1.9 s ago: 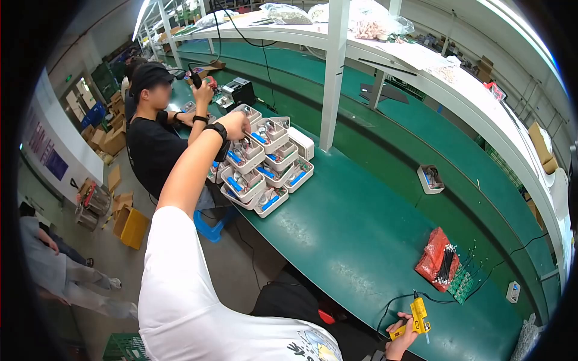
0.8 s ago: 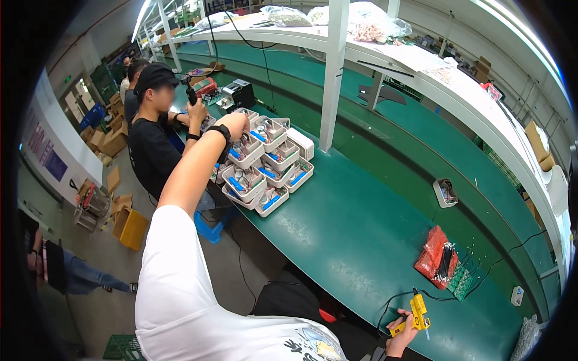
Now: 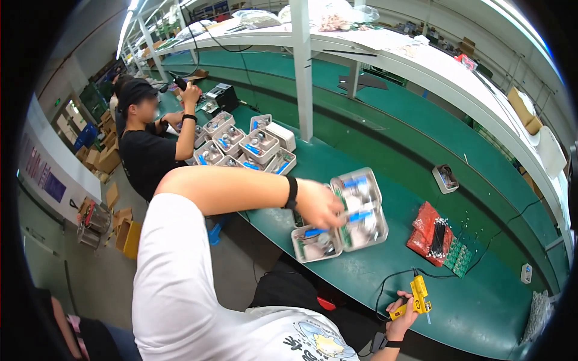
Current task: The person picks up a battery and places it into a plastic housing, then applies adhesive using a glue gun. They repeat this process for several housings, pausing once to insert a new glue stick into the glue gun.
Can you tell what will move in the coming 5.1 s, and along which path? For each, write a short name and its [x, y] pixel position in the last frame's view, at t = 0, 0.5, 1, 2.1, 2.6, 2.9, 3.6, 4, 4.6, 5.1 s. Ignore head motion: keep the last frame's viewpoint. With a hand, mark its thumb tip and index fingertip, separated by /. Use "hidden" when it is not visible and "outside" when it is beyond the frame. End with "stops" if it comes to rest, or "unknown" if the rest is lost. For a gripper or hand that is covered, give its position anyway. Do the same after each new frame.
yellow glue gun: [419, 294] [419, 298] [419, 296] [408, 301] [375, 289] [376, 290] [388, 303] [391, 299] [389, 303] [388, 302]
beige plastic housing: [363, 227] [355, 254] [355, 264] [373, 271] stops
beige plastic housing: [357, 190] [364, 225] stops
beige plastic housing: [309, 209] [328, 212] stops
blue cylindrical battery: [359, 217] [357, 246] [355, 260] [363, 269] [349, 249] [357, 254] [367, 272] stops
blue cylindrical battery: [355, 182] [368, 218] stops
blue cylindrical battery: [273, 176] [332, 208] stops
left hand: [321, 218]/[326, 217] [326, 249]/[333, 246] [333, 282]/[335, 278] [351, 271]/[351, 264] [351, 259]/[352, 251] [352, 262]/[355, 253] [359, 272]/[360, 266] [360, 269]/[363, 262] [359, 269]/[364, 265] [351, 270]/[365, 265]
right hand: [414, 298]/[408, 296] [413, 303]/[408, 299] [413, 300]/[408, 297] [398, 308]/[394, 303] [366, 295]/[363, 294] [368, 295]/[364, 293] [379, 306]/[376, 305] [384, 302]/[380, 298] [380, 306]/[376, 306] [378, 307]/[377, 304]

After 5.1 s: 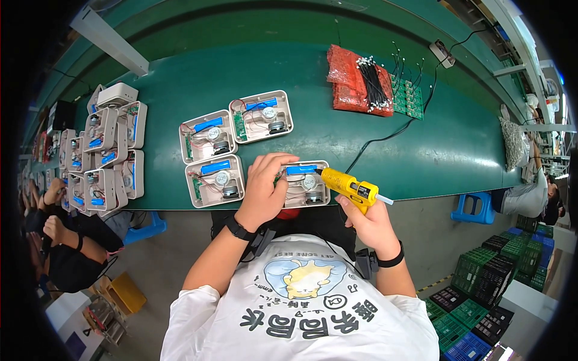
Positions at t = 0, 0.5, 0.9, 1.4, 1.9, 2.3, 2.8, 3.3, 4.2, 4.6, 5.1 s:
yellow glue gun: [350, 188] [357, 187] [356, 190] [328, 183] [335, 184] [341, 183] [340, 182] [334, 183] [392, 169] [384, 170] [382, 168]
beige plastic housing: [303, 184] [298, 183] [298, 188] [298, 189] [296, 184] [290, 191] [286, 189] [291, 185] [282, 126] [242, 3] [242, 3]
beige plastic housing: [261, 116] [261, 116] [261, 116] [261, 116] [261, 116] [261, 116] [261, 116] [261, 116] [261, 116] [261, 116] [300, 192]
blue cylindrical battery: [301, 170] [301, 170] [301, 170] [301, 170] [301, 170] [301, 170] [301, 170] [301, 170] [281, 110] [232, 1] [232, 1]
blue cylindrical battery: [261, 105] [261, 105] [261, 105] [261, 105] [261, 105] [261, 105] [261, 105] [261, 105] [261, 105] [261, 105] [301, 177]
left hand: [283, 176]/[296, 161] [280, 180]/[296, 161] [280, 179]/[296, 160] [280, 180]/[296, 160] [281, 180]/[297, 160] [285, 182]/[299, 161] [283, 182]/[297, 162] [282, 183]/[297, 163] [281, 160]/[263, 111] [253, 107]/[235, 64] [288, 197]/[286, 177]
right hand: [343, 201]/[340, 195] [347, 198]/[347, 190] [346, 200]/[346, 189] [321, 195]/[321, 183] [327, 196]/[328, 184] [333, 197]/[329, 190] [333, 194]/[327, 187] [327, 196]/[325, 198] [388, 176]/[378, 178] [380, 176]/[371, 176] [376, 175]/[367, 173]

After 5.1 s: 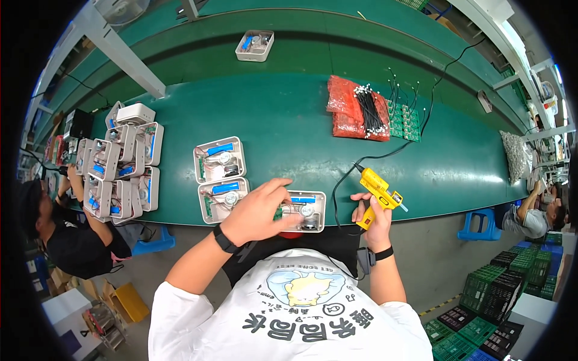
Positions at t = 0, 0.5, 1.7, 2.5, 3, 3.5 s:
yellow glue gun: [379, 190] [379, 192] [331, 202] [358, 210] [362, 214] [358, 210]
beige plastic housing: [299, 212] [313, 210] stops
blue cylindrical battery: [303, 199] [305, 200] [285, 183] [317, 193] stops
left hand: [291, 218]/[290, 199] [292, 204]/[285, 200] [290, 197]/[285, 180] [309, 194]/[309, 185] [307, 192]/[301, 187] [304, 190]/[306, 183]
right hand: [373, 197]/[365, 195] [373, 199]/[365, 197] [326, 215]/[323, 212] [350, 221]/[346, 218] [354, 219]/[349, 215] [350, 219]/[347, 213]

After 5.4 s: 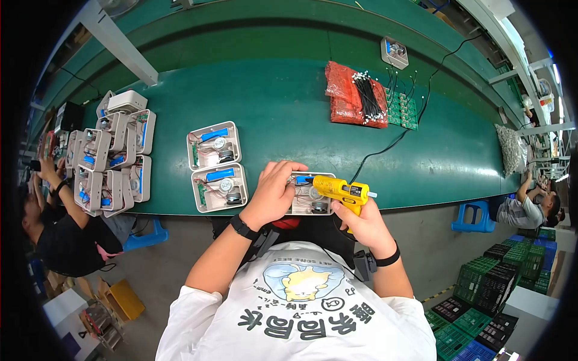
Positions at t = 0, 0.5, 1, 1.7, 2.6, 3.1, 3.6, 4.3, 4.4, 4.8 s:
yellow glue gun: [341, 191] [336, 193] [336, 188] [382, 175] [356, 179] [298, 195] [293, 194] [316, 198] [317, 197] [329, 190]
beige plastic housing: [310, 193] [305, 192] [303, 193] [265, 33] stops
beige plastic housing: [219, 188] [219, 188] [219, 188] [219, 188] [255, 189] [263, 200] [263, 200] [263, 200] [263, 200] [269, 202]
blue cylindrical battery: [219, 174] [219, 174] [219, 174] hidden [252, 175] [235, 172] [231, 181] [262, 184] [260, 187] [268, 189]
left hand: [289, 186]/[304, 169] [289, 188]/[305, 172] [293, 190]/[301, 167] [232, 155]/[227, 118] [246, 184]/[242, 180] [241, 183]/[236, 181] [238, 191]/[227, 184] [254, 188]/[257, 178] [255, 190]/[257, 183] [258, 187]/[252, 185]
right hand: [333, 205]/[329, 197] [327, 204]/[327, 195] [326, 201]/[326, 192] [376, 180]/[368, 180] [349, 188]/[342, 187] [293, 208]/[290, 196] [289, 209]/[288, 200] [309, 208]/[310, 201] [313, 209]/[312, 203] [320, 200]/[318, 194]

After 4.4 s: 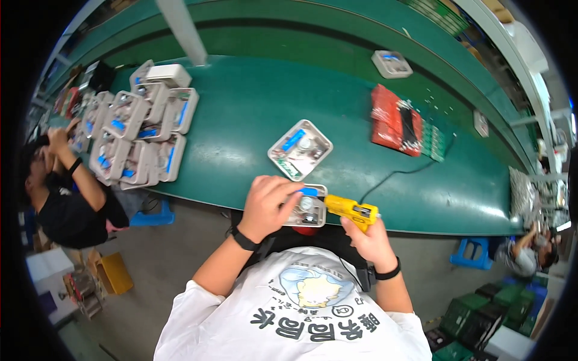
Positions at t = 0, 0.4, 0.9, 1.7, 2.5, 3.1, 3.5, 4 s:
yellow glue gun: [351, 211] [363, 207] [353, 205] [352, 216] [335, 203] [375, 196] [381, 195] [381, 195]
beige plastic housing: [303, 205] [308, 207] [304, 203] [302, 202] [295, 200] [204, 150] [391, 52] [391, 52]
beige plastic housing: [300, 150] [300, 150] [300, 150] [300, 150] [300, 150] [300, 150] [305, 152] [309, 192]
blue cylindrical battery: [307, 191] [312, 194] [309, 190] [303, 190] [303, 190] [217, 137] hidden hidden
blue cylindrical battery: [293, 140] [293, 140] [293, 140] [293, 140] [293, 140] [293, 140] [295, 142] [317, 180]
left hand: [298, 193]/[302, 186] [299, 190]/[294, 187] [296, 188]/[293, 181] [293, 191]/[293, 183] [290, 199]/[293, 181] [237, 163]/[204, 140] [315, 171]/[292, 126] [288, 211]/[296, 179]
right hand: [345, 222]/[345, 216] [353, 214]/[350, 209] [344, 214]/[343, 208] [344, 226]/[344, 217] [327, 214]/[325, 205] [371, 204]/[363, 206] [377, 203]/[368, 202] [378, 204]/[366, 202]

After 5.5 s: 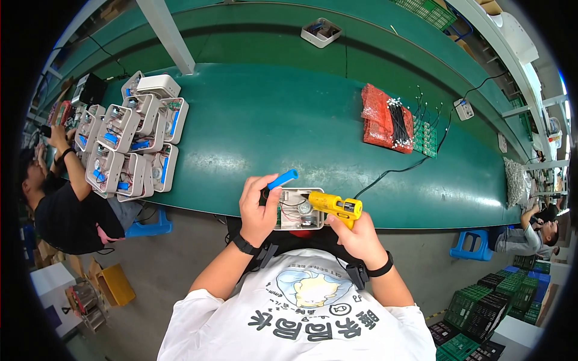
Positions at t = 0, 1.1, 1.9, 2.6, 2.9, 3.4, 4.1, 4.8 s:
yellow glue gun: [336, 207] [352, 211] [348, 208] [348, 216] [332, 212] [326, 212] [365, 194] [367, 190]
beige plastic housing: [299, 208] [299, 208] [298, 208] [299, 210] [299, 210] [300, 209] [267, 94] [302, 43]
blue cylindrical battery: [283, 179] [303, 194] [302, 194] [300, 196] [300, 196] [300, 196] [254, 90] [291, 44]
left hand: [276, 187]/[274, 176] [294, 200]/[292, 193] [290, 193]/[292, 187] [289, 195]/[290, 188] [281, 201]/[292, 186] [276, 204]/[291, 187] [234, 145]/[235, 130] [115, 135]/[93, 138]
right hand: [329, 217]/[327, 209] [344, 220]/[341, 213] [338, 218]/[339, 209] [340, 226]/[340, 215] [324, 223]/[321, 213] [319, 222]/[318, 215] [359, 200]/[353, 203] [363, 197]/[355, 197]

